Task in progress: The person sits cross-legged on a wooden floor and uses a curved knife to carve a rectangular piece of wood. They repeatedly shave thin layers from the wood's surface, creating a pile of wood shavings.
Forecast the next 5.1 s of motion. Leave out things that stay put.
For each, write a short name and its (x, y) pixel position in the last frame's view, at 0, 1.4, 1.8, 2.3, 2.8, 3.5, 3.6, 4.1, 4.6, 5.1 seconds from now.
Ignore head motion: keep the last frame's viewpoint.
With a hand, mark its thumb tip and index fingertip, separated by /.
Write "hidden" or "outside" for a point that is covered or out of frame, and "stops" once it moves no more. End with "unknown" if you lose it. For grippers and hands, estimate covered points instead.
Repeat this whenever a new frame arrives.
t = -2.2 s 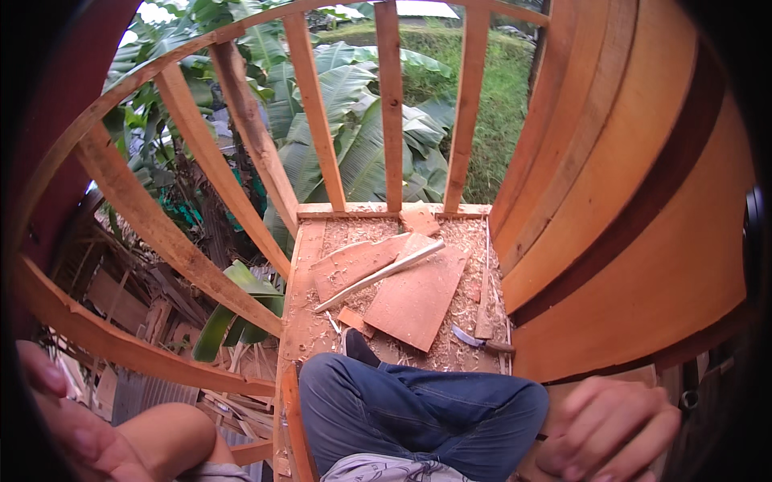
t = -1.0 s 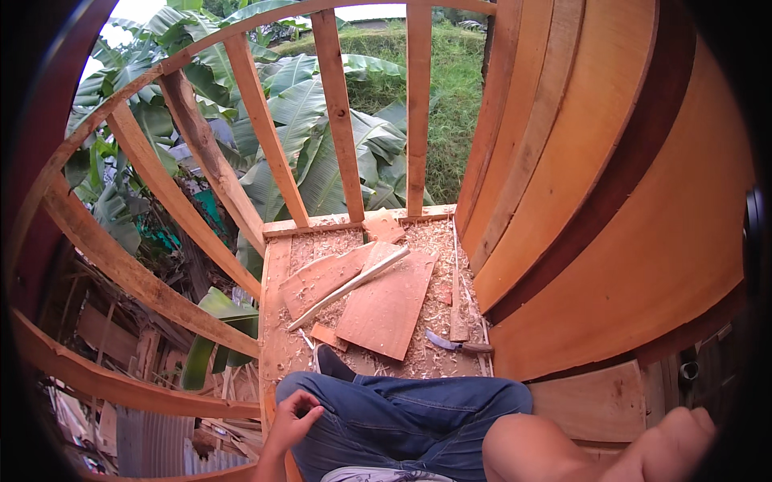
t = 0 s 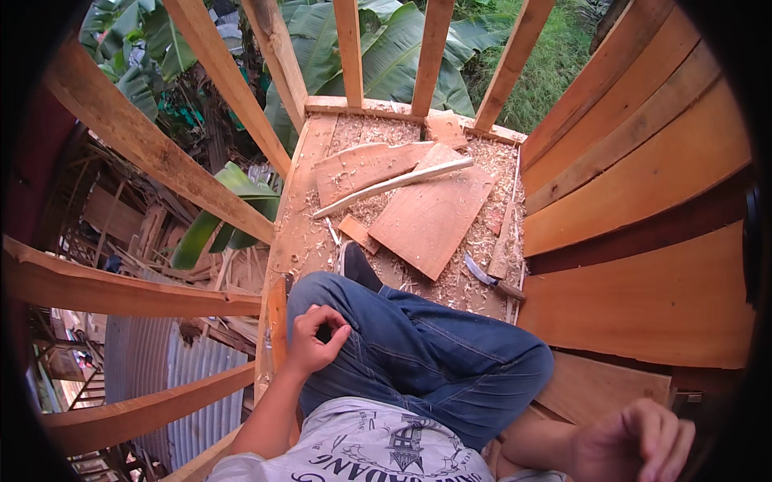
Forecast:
wide rectangular wooden board: (432, 213) (431, 212) (435, 222) (404, 351) (349, 316) (362, 331) (364, 332) (362, 331) (365, 333) (369, 334)
small black device with green light and cable: hidden hidden hidden outside outside (450, 481) outside outside outside outside
left hand: (346, 328)/(340, 328) (386, 222)/(368, 228) (398, 233)/(384, 240) (340, 364)/(326, 344) (279, 350)/(282, 338) (289, 365)/(286, 349) stops

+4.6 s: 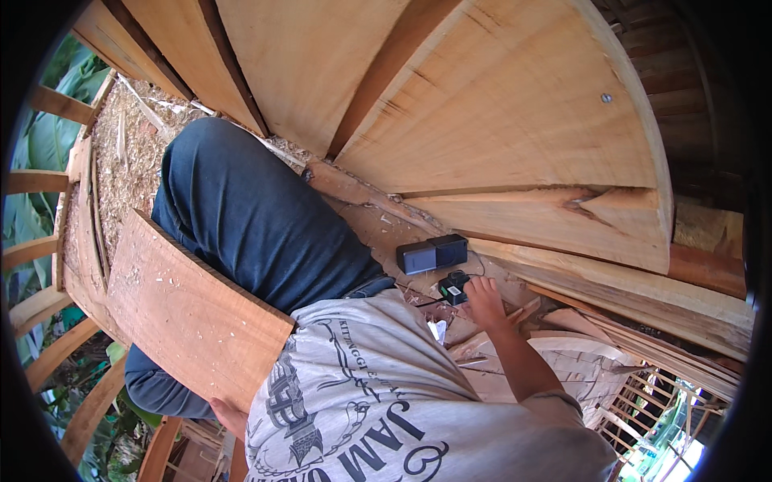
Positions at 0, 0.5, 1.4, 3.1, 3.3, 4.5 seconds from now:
wide rectangular wooden board: (196, 316) (193, 316) (201, 312) (205, 314) (218, 300) (223, 279)
right hand: (464, 307)/(466, 291) (462, 324)/(468, 311) (472, 288)/(473, 282) (469, 293)/(466, 276) (471, 294)/(469, 275) (142, 205)/(150, 198)

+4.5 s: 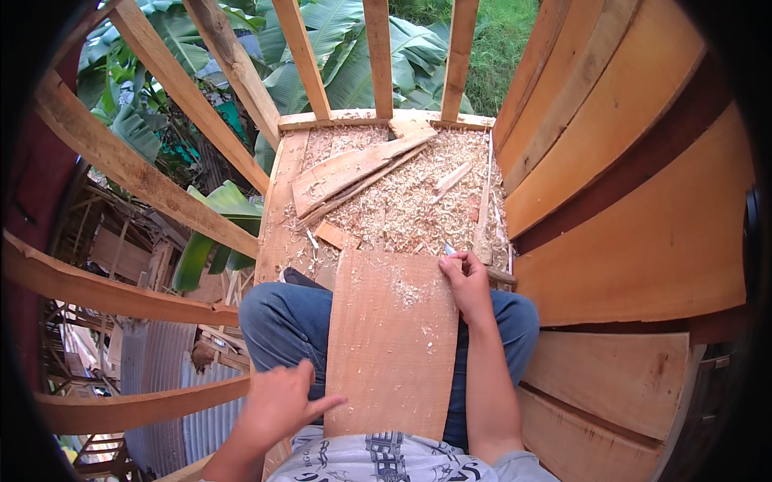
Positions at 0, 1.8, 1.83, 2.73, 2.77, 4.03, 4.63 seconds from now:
wide rectangular wooden board: (392, 341) (397, 324) (399, 324) (399, 333) stops
curved knife with wooden handle: (485, 270) (485, 270) (485, 270) (485, 281) (485, 281) (447, 233) (446, 227)
left hand: (345, 400)/(303, 381) (386, 249)/(381, 245) (386, 249)/(381, 243) (317, 233)/(310, 219) (316, 233)/(310, 219) (237, 336)/(233, 337) (333, 466)/(334, 464)
right hand: (440, 260)/(445, 262) (436, 256)/(437, 263) (436, 256)/(437, 264) (497, 291)/(504, 281) (497, 291)/(503, 281) (450, 250)/(459, 251) (437, 242)/(448, 248)

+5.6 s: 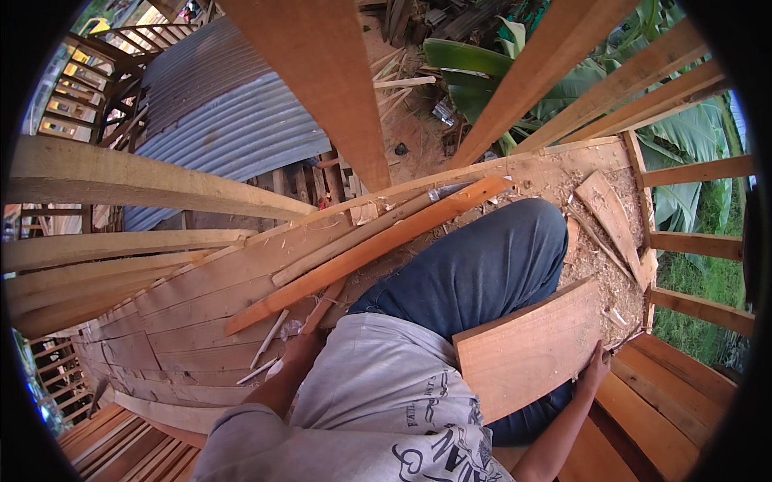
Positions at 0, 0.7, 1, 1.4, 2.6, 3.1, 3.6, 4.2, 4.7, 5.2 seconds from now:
curved knife with wooden handle: (615, 347) (604, 356) (598, 374) (590, 366) (592, 347) (594, 344) (593, 344) (595, 350) (590, 351) (629, 388)
long notched wooden plank: (614, 222) (614, 222) (614, 222) (614, 222) (615, 228) (611, 225) (642, 227) (674, 256) (669, 316) (640, 347)
left hand: (319, 342)/(314, 338) (312, 338)/(302, 330) (332, 308)/(336, 301) (307, 299)/(314, 295) (585, 190)/(602, 182) (570, 182)/(598, 181) (611, 178)/(616, 175) (631, 223)/(635, 215) (631, 289)/(642, 281) (617, 319)/(627, 318)
right hand: (602, 342)/(595, 348) (595, 353)/(592, 350) (586, 363)/(582, 365) (579, 356)/(571, 364) (578, 336)/(570, 345) (582, 334)/(572, 342) (580, 332)/(572, 341) (580, 337)/(572, 345) (574, 341)/(568, 350) (629, 363)/(625, 359)

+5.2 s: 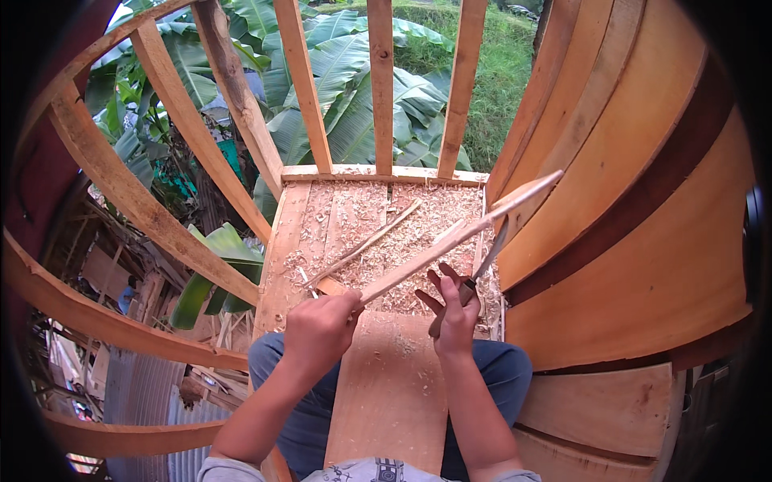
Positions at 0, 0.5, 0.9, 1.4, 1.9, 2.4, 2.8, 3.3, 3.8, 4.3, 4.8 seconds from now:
curved knife with wooden handle: (474, 278) (472, 287) (473, 287) (461, 293) (436, 309) (427, 309) (452, 362) (422, 413) (402, 437) (476, 397) (417, 437)
long notched wooden plank: (440, 247) (431, 262) (423, 262) (414, 270) (381, 305) (368, 318) (412, 331) (427, 348) (427, 358) stops
left hand: (358, 312)/(356, 302) (362, 310)/(366, 298) (330, 279)/(326, 262) (339, 336)/(340, 299) (261, 327)/(248, 293) (300, 390)/(293, 386) (352, 427)/(349, 410) (365, 441)/(362, 420) (369, 454)/(372, 437) stops
right hand: (446, 274)/(448, 272) (438, 273)/(448, 271) (440, 274)/(452, 272) (433, 280)/(438, 279) (409, 314)/(407, 287) (398, 321)/(400, 304) (440, 385)/(451, 394) (417, 430)/(427, 415) (410, 454)/(424, 445) (476, 415)/(493, 423) (424, 446)/(454, 446)

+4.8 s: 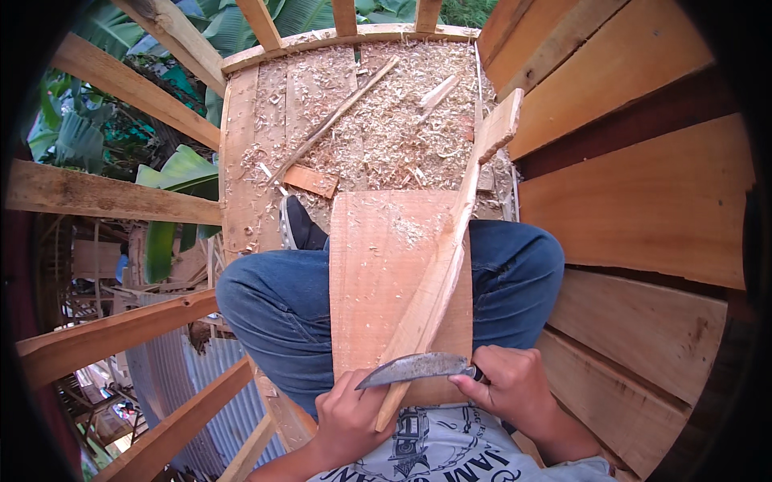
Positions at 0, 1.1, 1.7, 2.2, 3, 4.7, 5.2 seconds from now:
curved knife with wooden handle: (442, 365) (445, 368) (431, 380) (449, 362) (437, 358) (489, 316) (451, 342)
right hand: (452, 378)/(487, 374) (450, 382)/(489, 378) (437, 392)/(481, 382) (453, 375)/(493, 378) (438, 376)/(483, 372) (488, 384)/(483, 362) (489, 374)/(471, 370)

